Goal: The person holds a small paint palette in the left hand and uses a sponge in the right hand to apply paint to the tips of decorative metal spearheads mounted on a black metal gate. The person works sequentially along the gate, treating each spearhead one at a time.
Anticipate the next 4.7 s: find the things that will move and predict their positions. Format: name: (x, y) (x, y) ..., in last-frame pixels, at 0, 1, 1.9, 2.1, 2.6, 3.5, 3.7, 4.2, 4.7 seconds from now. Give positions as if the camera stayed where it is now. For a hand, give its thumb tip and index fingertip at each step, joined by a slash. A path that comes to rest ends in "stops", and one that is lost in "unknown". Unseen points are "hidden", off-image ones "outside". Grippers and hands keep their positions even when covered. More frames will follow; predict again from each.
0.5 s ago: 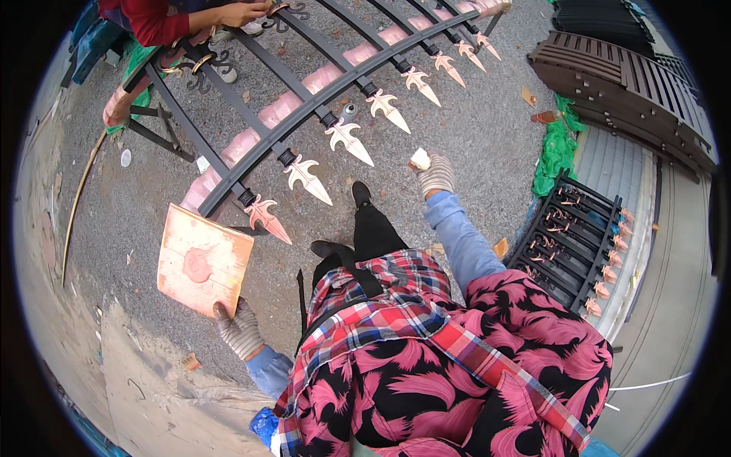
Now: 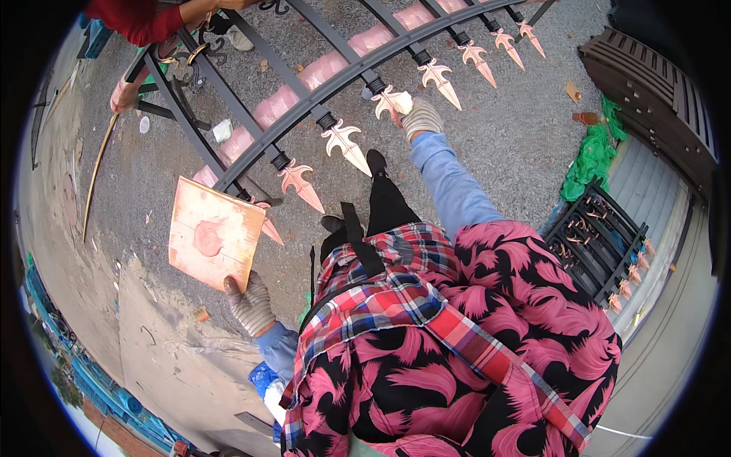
square paint palette board: (214, 235) (228, 277) (227, 254) (224, 269) (225, 244) (263, 225) (268, 216) (282, 207) (286, 215)
small pale yellow sponge: (401, 103) (366, 108) (323, 161) (303, 155) (461, 166) (462, 62) (463, 66) (463, 62) (477, 49)
left hand: (227, 283)/(225, 268) (245, 318)/(241, 304) (238, 300)/(235, 283) (237, 313)/(232, 295) (238, 289)/(235, 269) (288, 288)/(280, 268) (297, 278)/(288, 260) (311, 267)/(300, 249) (315, 273)/(303, 256)
right hand: (403, 118)/(412, 112) (357, 120)/(368, 111) (320, 174)/(330, 159) (310, 168)/(315, 153) (452, 175)/(469, 164) (462, 75)/(470, 72) (459, 77)/(466, 73) (460, 70)/(470, 64) (467, 55)/(477, 53)

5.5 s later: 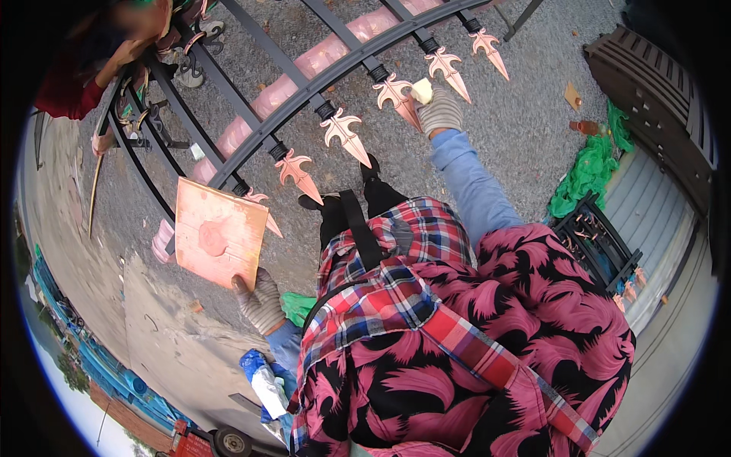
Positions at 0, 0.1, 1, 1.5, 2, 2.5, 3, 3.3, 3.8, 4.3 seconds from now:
square paint palette board: (218, 234) (220, 234) (221, 250) (259, 305) (279, 285) (281, 255) (290, 235) (288, 234) (290, 213) (306, 176)
small pale yellow sponge: (423, 90) (409, 77) (345, 122) (336, 154) (482, 101) (434, 57) (448, 101) (393, 74) (472, 40) (520, 55)
left hand: (235, 283)/(234, 267) (236, 281)/(235, 265) (240, 295)/(238, 279) (285, 334)/(283, 320) (304, 321)/(301, 306) (309, 298)/(305, 283) (313, 276)/(308, 261) (313, 280)/(308, 265) (318, 262)/(310, 250) (334, 234)/(319, 219)
right hand: (405, 101)/(421, 91) (407, 87)/(423, 78) (345, 137)/(355, 118) (350, 161)/(351, 146) (467, 111)/(478, 100) (432, 67)/(444, 57) (451, 104)/(453, 96) (409, 76)/(411, 67) (474, 51)/(480, 47) (507, 59)/(514, 56)

